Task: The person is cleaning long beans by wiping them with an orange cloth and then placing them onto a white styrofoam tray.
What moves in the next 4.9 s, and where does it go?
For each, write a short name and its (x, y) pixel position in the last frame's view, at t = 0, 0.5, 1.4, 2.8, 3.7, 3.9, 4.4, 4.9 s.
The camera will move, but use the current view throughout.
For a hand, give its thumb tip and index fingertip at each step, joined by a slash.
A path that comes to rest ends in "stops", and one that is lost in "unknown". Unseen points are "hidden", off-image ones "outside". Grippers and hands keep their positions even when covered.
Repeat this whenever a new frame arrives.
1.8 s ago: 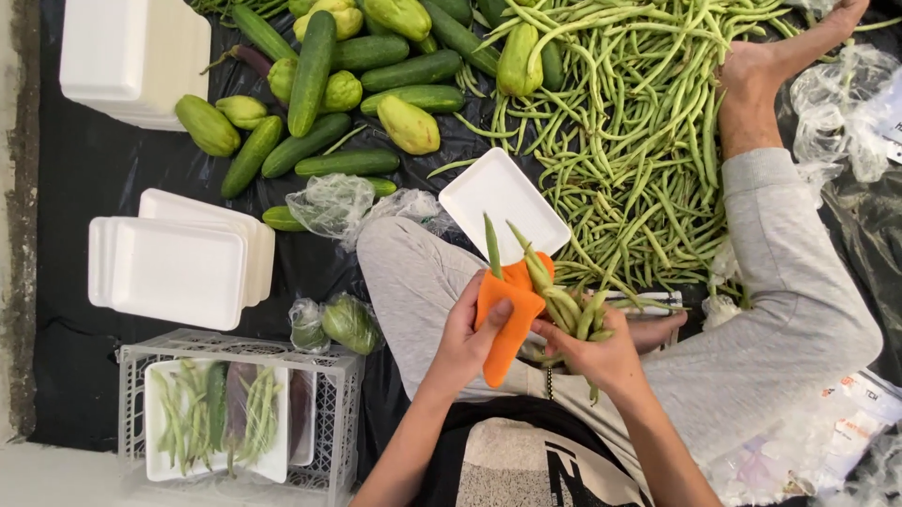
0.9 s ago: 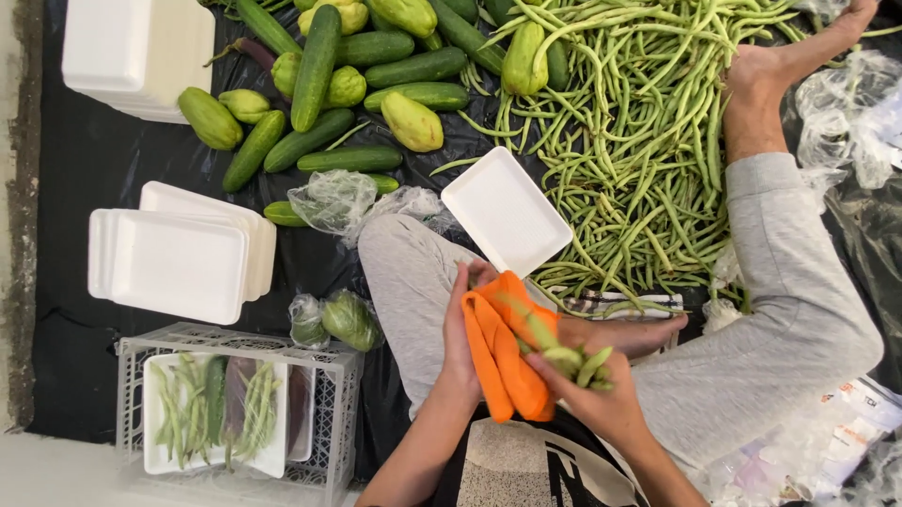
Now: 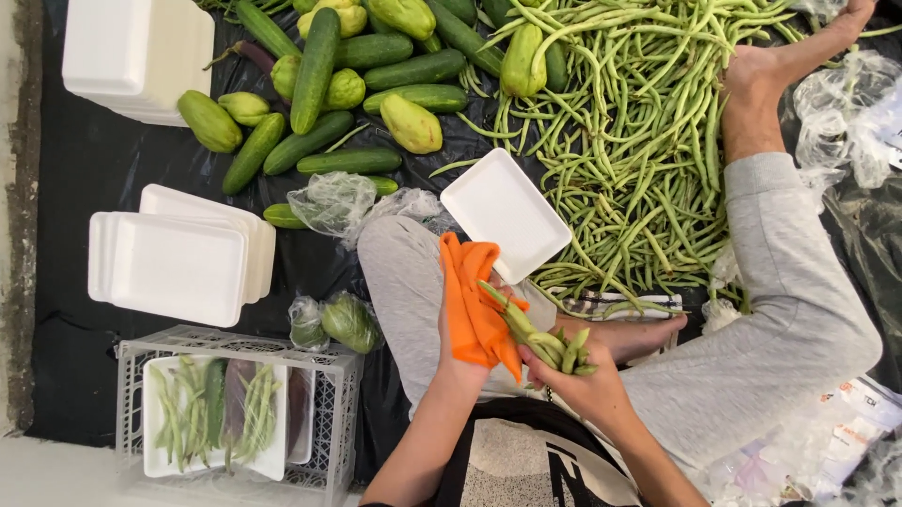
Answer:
orange cloth: (476, 303) (378, 260) (563, 355) (530, 331) (570, 339) (575, 353) (525, 326) (504, 302)
bunch of long green beans: (550, 345) (590, 363) (652, 306) (590, 327) (672, 308) (725, 307) (631, 318) (570, 350)
left hand: (448, 262)/(481, 252) (363, 251)/(399, 214) (566, 343)/(578, 322) (548, 380)/(544, 316) (580, 377)/(585, 331) (576, 386)/(580, 354) (463, 321)/(525, 303) (484, 307)/(505, 301)
right hand: (525, 361)/(530, 358) (574, 381)/(575, 361) (608, 299)/(615, 296) (548, 346)/(567, 325) (625, 306)/(642, 288) (705, 274)/(720, 252) (598, 313)/(612, 298) (544, 364)/(553, 341)

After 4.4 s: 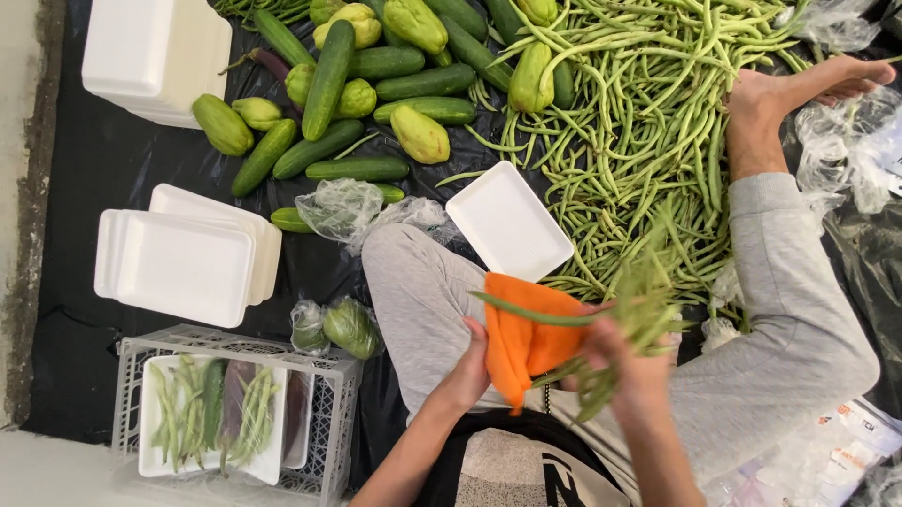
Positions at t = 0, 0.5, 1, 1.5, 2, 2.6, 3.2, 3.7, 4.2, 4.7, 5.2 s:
orange cloth: (527, 331) (507, 306) (467, 286) (459, 282) (543, 374) (539, 344) (526, 300) (488, 281) (534, 307) (545, 358) (557, 368)
bunch of long green beans: (631, 327) (571, 356) (546, 369) (610, 367) (605, 345) (773, 319) (553, 345) (583, 407) (632, 385) (593, 356) (687, 333)
left hand: (466, 324)/(527, 309) (487, 310)/(508, 306) (431, 276)/(465, 262) (405, 306)/(446, 285) (559, 357)/(561, 350) (480, 323)/(524, 315) (498, 304)/(503, 278) (452, 264)/(482, 250) (506, 321)/(527, 287) (552, 337)/(569, 315) (565, 366)/(551, 358)
right hand: (600, 320)/(613, 306) (545, 369)/(555, 347) (517, 374)/(535, 372) (577, 369)/(585, 365) (578, 354)/(579, 340) (765, 294)/(777, 279) (539, 361)/(544, 341) (569, 421)/(572, 403) (599, 400)/(614, 366) (570, 369)/(576, 343) (642, 325)/(659, 308)

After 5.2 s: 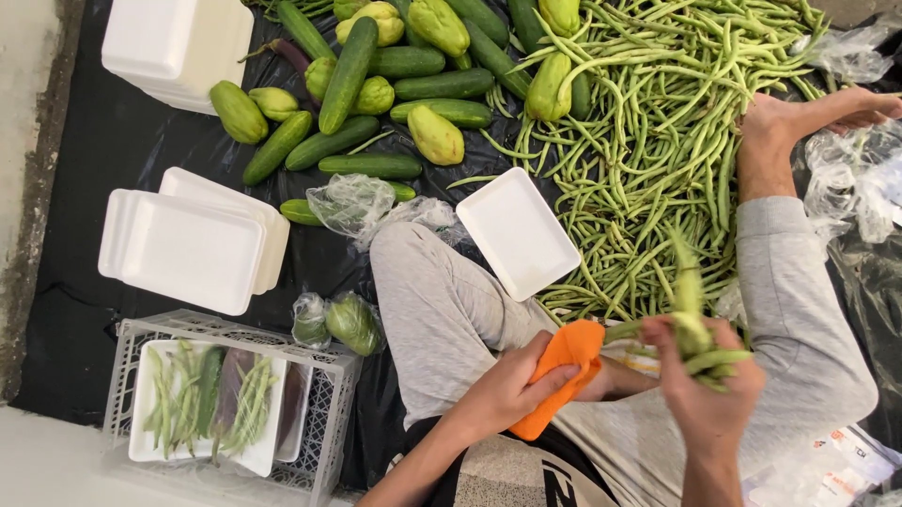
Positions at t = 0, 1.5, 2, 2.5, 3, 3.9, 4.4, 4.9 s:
orange cloth: (564, 372) (553, 372) (571, 397) (557, 331) (570, 375) (533, 314) (512, 297) (501, 297)
bunch of long green beans: (693, 342) (638, 340) (738, 336) (656, 345) (642, 347) (633, 339) (556, 369) (562, 382)
left hand: (572, 370)/(557, 362) (565, 362)/(568, 356) (575, 382)/(580, 371) (527, 363)/(557, 320) (574, 357)/(571, 367) (520, 311)/(547, 304) (474, 293)/(510, 296) (467, 274)/(500, 283)
right hand: (649, 332)/(667, 317) (590, 339)/(597, 333) (695, 307)/(711, 302) (610, 349)/(620, 325) (599, 346)/(611, 326) (595, 335)/(598, 328) (533, 378)/(540, 359) (540, 391)/(551, 391)

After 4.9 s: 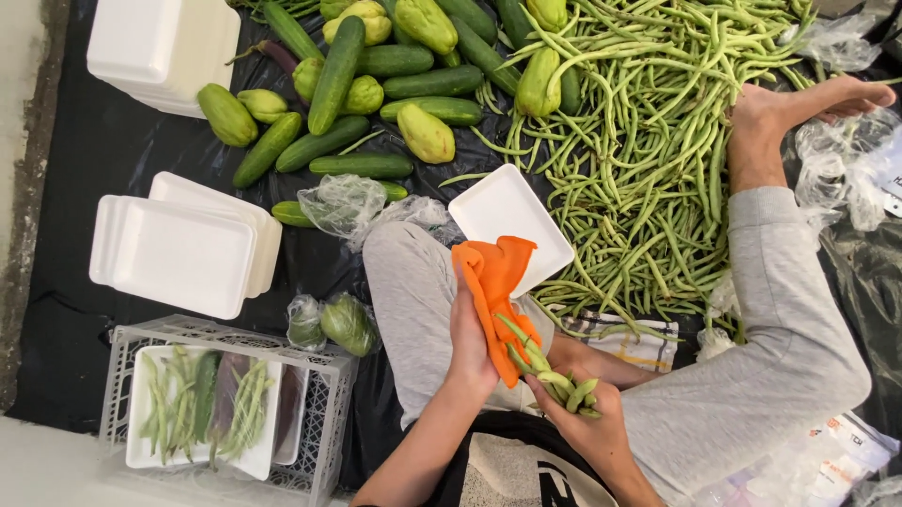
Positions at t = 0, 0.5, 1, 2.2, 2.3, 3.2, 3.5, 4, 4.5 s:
orange cloth: (495, 296) (449, 280) (536, 388) (511, 323) (497, 324) (431, 303) (464, 347) stops
bunch of long green beans: (557, 380) (606, 384) (608, 351) (560, 349) (548, 358) (602, 330) (576, 276) (567, 258) (624, 323)
single long green bean: hidden hidden hidden hidden hidden (535, 272) (514, 237) (491, 229) (501, 226)
left hand: (459, 273)/(493, 281) (504, 322)/(516, 299) (560, 362)/(546, 363) (498, 298)/(525, 295) (478, 291)/(512, 282) (403, 290)/(418, 288) (466, 305)/(467, 292) (496, 234)/(499, 221) (513, 284)/(510, 286)
right hand: (535, 389)/(546, 389) (570, 393)/(575, 385) (583, 358)/(589, 356) (533, 357)/(535, 335) (519, 367)/(527, 359) (581, 343)/(581, 321) (539, 280)/(544, 274) (538, 265)/(541, 258) (633, 289)/(622, 293)

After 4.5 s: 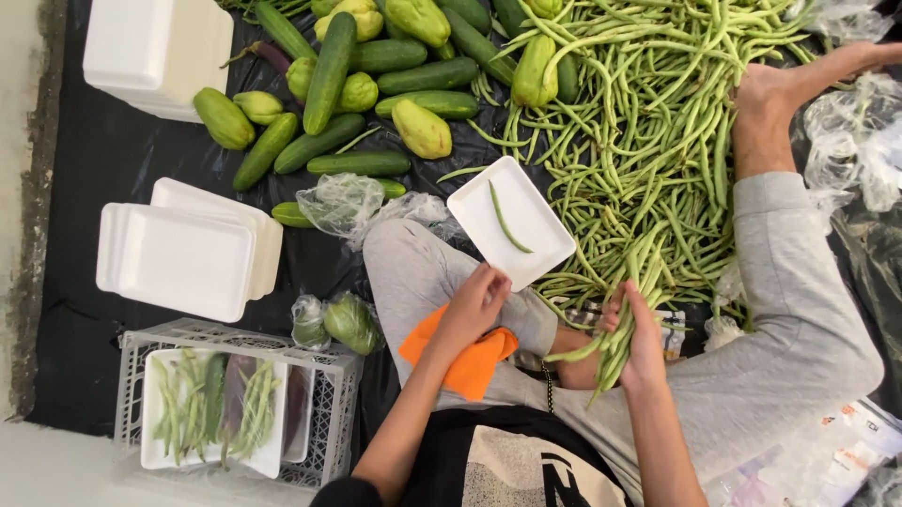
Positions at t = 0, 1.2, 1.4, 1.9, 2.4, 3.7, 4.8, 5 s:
orange cloth: (462, 352) (506, 299) (518, 344) (547, 360) (559, 375) (540, 371) (506, 306) (547, 310)
bunch of long green beans: (623, 321) (604, 333) (587, 341) (624, 343) (694, 325) (610, 323) (656, 317) (571, 345)
left hand: (511, 284)/(508, 286) (441, 313)/(506, 288) (492, 322)/(530, 300) (548, 363)/(557, 362) (551, 364)/(571, 359) (540, 349)/(557, 345) (549, 283)/(574, 273) (531, 311)/(530, 284)
right hand: (631, 286)/(621, 291) (566, 344)/(573, 314) (559, 355)/(560, 323) (590, 336)/(591, 332) (657, 306)/(663, 298) (578, 315)/(582, 302) (608, 316)/(624, 299) (546, 339)/(553, 337)

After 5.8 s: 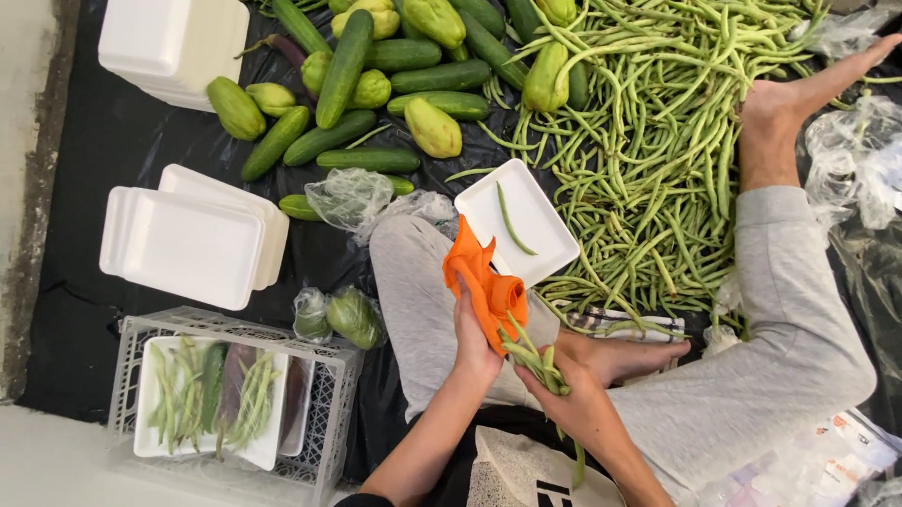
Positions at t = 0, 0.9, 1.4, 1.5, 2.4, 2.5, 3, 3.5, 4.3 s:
orange cloth: (483, 286) (516, 291) (516, 274) (526, 265) (490, 260) (555, 285) (564, 338) (551, 339) (520, 286)
bunch of long green beans: (544, 369) (605, 338) (563, 346) (579, 354) (658, 357) (648, 358) (631, 357) (772, 349) (674, 357)
left hand: (462, 281)/(487, 273) (509, 296)/(527, 290) (492, 271)/(512, 270) (491, 265)/(517, 256) (468, 294)/(464, 242) (542, 350)/(540, 271) (555, 358)/(567, 332) (537, 357)/(544, 327) (491, 303)/(504, 278)
right hand: (522, 378)/(533, 370) (573, 337)/(581, 328) (527, 340)/(535, 356) (544, 349)/(545, 347) (627, 355)/(630, 343) (614, 361)/(607, 337) (595, 365)/(591, 348) (722, 324)/(730, 332) (629, 338)/(639, 325)

